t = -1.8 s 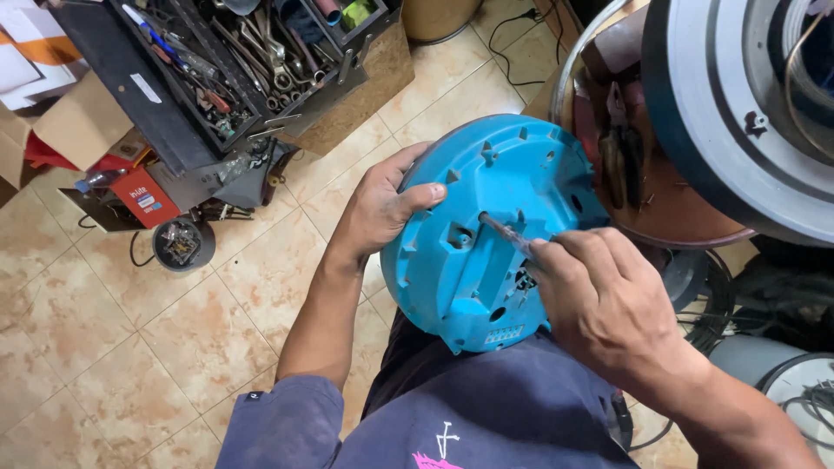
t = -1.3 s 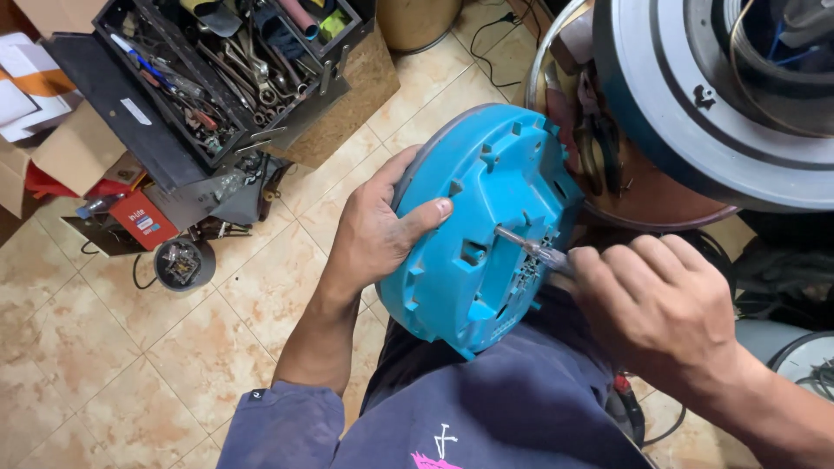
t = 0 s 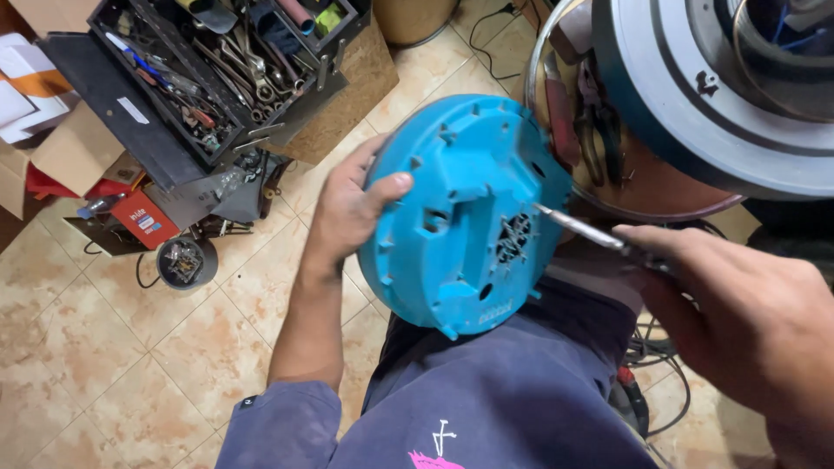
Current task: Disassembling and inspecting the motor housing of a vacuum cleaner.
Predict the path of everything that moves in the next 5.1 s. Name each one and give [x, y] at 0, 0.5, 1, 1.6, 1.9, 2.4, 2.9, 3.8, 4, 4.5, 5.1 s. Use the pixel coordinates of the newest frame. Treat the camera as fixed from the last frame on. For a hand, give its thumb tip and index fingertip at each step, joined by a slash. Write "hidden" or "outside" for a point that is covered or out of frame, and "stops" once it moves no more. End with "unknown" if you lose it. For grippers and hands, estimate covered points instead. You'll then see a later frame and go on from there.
round blue motor housing with grey base: [463, 215] [437, 198] [456, 184] [459, 253] [519, 250] [486, 196] [483, 211] [479, 212] [475, 216] [488, 226] [487, 222]
screwdriver with dark handle: [615, 244] [651, 190] [666, 185] [694, 174] [694, 174] [694, 174] [694, 174] hidden hidden hidden hidden
left hand: [409, 183]/[409, 135] [312, 180]/[339, 140] [306, 168]/[322, 134] [362, 277]/[321, 250] [470, 317]/[454, 179] [398, 175]/[386, 145] [397, 188]/[384, 158] [475, 250]/[448, 175] [449, 231]/[453, 199] [406, 227]/[389, 202] [498, 271]/[482, 200]
right hand: [647, 277]/[625, 233] [650, 209]/[649, 190] [637, 250]/[588, 197] [577, 218]/[555, 211] [582, 233]/[568, 225] [562, 285]/[571, 246] [559, 278]/[599, 230] [528, 278]/[549, 225] [509, 264]/[554, 208] [541, 265]/[596, 217] [523, 269]/[565, 218]

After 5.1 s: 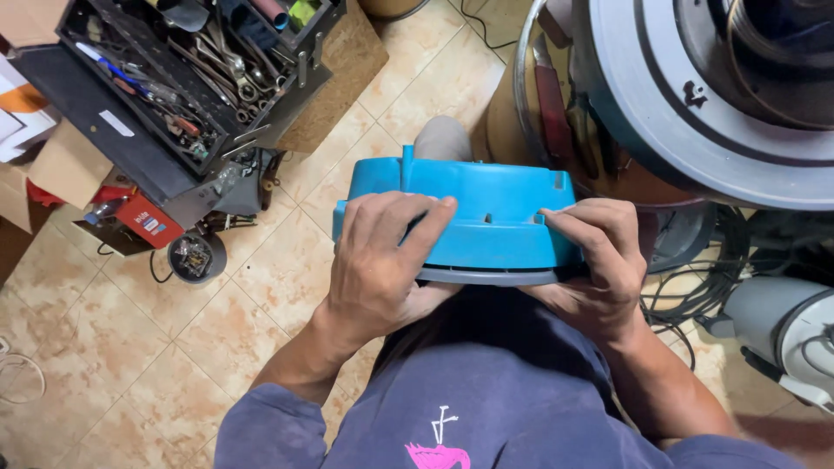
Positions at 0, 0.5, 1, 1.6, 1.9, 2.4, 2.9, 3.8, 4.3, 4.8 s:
round blue motor housing with grey base: [463, 220] [465, 223] [473, 237] [548, 270] [554, 272] [554, 271] [537, 255] [484, 230] [536, 252] [528, 243]
left hand: [478, 270]/[452, 201] [427, 266]/[401, 212] [440, 296]/[387, 205] [487, 298]/[490, 239] [483, 298]/[476, 228] [537, 322]/[535, 244] [537, 293]/[533, 236] [424, 254]/[393, 197] [496, 326]/[477, 211] [469, 292]/[466, 219]
right hand: [505, 266]/[545, 211] [529, 262]/[581, 202] [530, 262]/[575, 218] [571, 348]/[618, 267] [594, 325]/[640, 276] [586, 321]/[627, 269] [566, 313]/[606, 252] [549, 296]/[592, 237] [554, 313]/[621, 253] [570, 303]/[624, 215]

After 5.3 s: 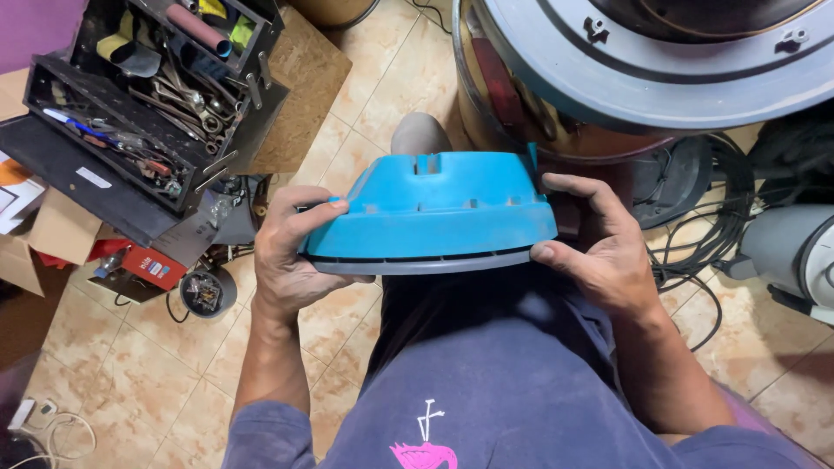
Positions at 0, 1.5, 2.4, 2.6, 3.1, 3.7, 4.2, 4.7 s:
round blue motor housing with grey base: [433, 215] [481, 221] [448, 203] [452, 214] [486, 206] [478, 202] [443, 205] [421, 214]
left hand: [381, 275]/[346, 203] [468, 270]/[449, 219] [403, 265]/[362, 203] [400, 264]/[351, 214] [414, 250]/[367, 205] [483, 278]/[431, 189] [391, 271]/[357, 195] [315, 289]/[298, 207]
right hand: [535, 247]/[551, 172] [507, 287]/[563, 190] [543, 238]/[565, 187] [533, 252]/[559, 196] [568, 262]/[593, 196] [547, 257]/[563, 192] [553, 249]/[578, 167] [528, 272]/[543, 202]

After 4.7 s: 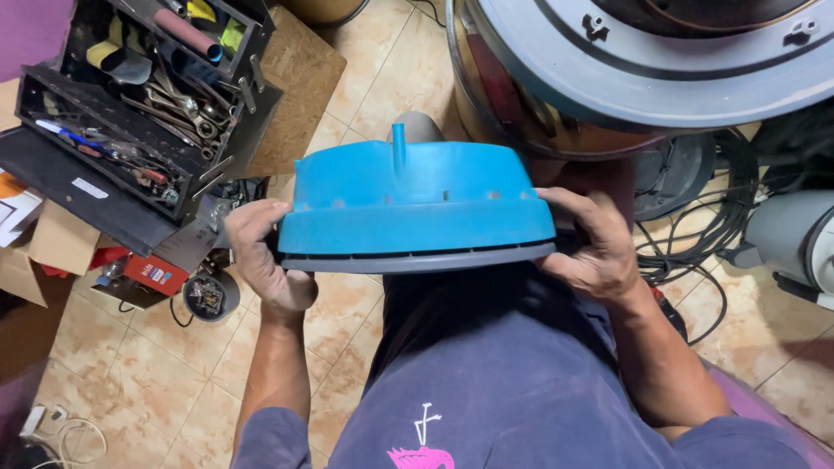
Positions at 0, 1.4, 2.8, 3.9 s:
round blue motor housing with grey base: [417, 208] [468, 211] [486, 202] [476, 203]
left hand: [313, 289]/[292, 207] [411, 249]/[378, 193] [461, 242]/[440, 178] [472, 252]/[419, 155]
right hand: [527, 263]/[540, 191] [546, 251]/[584, 171] [528, 250]/[548, 184] [558, 232]/[561, 221]

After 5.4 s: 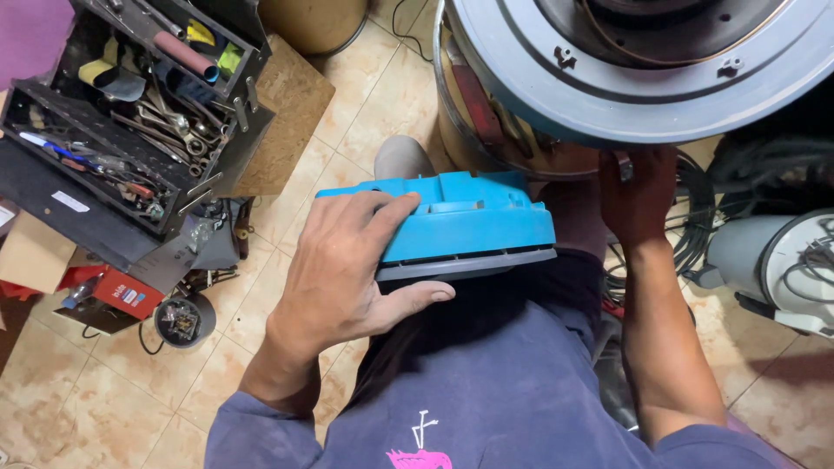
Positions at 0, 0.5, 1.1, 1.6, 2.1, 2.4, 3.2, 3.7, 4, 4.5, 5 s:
round blue motor housing with grey base: [450, 227] [437, 223] [424, 218] [406, 214] [402, 214] [412, 218] [356, 257] [295, 262] [329, 239] [330, 222] [332, 223]
screwdriver with dark handle: [624, 165] [596, 173] [563, 183] [534, 219] [483, 256] [523, 237] [490, 275] [394, 244] [411, 209] [410, 202] [403, 205]
left hand: [449, 290]/[415, 197] [449, 266]/[434, 181] [388, 253]/[372, 177] [361, 251]/[340, 179] [365, 263]/[336, 186] [382, 256]/[334, 188] [312, 282]/[272, 209] [271, 265]/[251, 212] [313, 220]/[303, 167] [365, 212]/[349, 177] [373, 214]/[348, 185]
right hand: [605, 158]/[617, 134] [605, 146]/[604, 124] [561, 207]/[551, 210] [532, 240]/[517, 202] [476, 259]/[458, 217] [484, 251]/[504, 196] [467, 291]/[474, 240] [373, 267]/[383, 235] [388, 227]/[380, 183] [396, 214]/[380, 182] [392, 211]/[379, 177]

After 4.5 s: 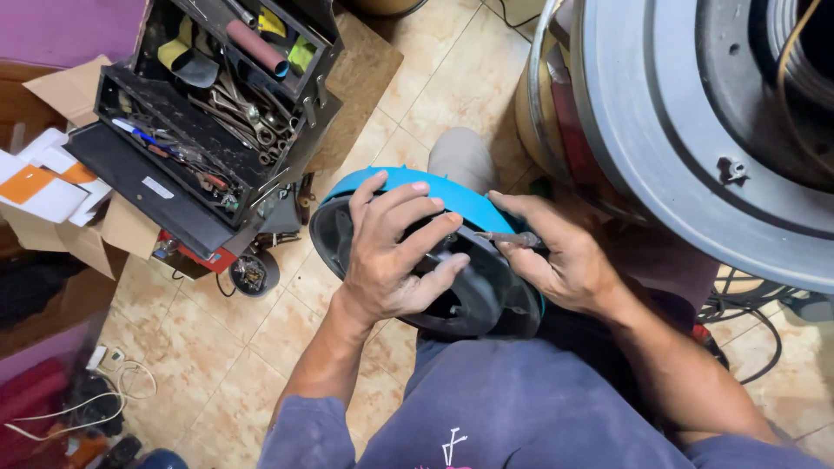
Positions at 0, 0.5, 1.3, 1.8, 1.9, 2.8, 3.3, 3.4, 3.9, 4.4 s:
round blue motor housing with grey base: [427, 254] [430, 257] [453, 265] [487, 262] [482, 275] [488, 330] [513, 302] [506, 305] [487, 324] [505, 293]
screwdriver with dark handle: [519, 240] [509, 244] [593, 241] [598, 250] [598, 282] [646, 260] [674, 245] [657, 281] [588, 257] [553, 238]
left hand: [471, 253]/[461, 215] [480, 259]/[456, 220] [518, 222]/[486, 178] [505, 200]/[490, 150] [500, 204]/[491, 152] [597, 284]/[582, 224] [599, 279]/[566, 201] [583, 283]/[556, 203] [540, 252]/[510, 180] [534, 264]/[513, 199]
right hand: [499, 250]/[486, 210] [496, 248]/[487, 205] [547, 320]/[563, 198] [568, 351]/[596, 226] [570, 375]/[595, 241] [609, 256]/[578, 249] [621, 263]/[579, 245] [626, 293]/[578, 286] [591, 285]/[536, 272] [579, 268]/[545, 260]

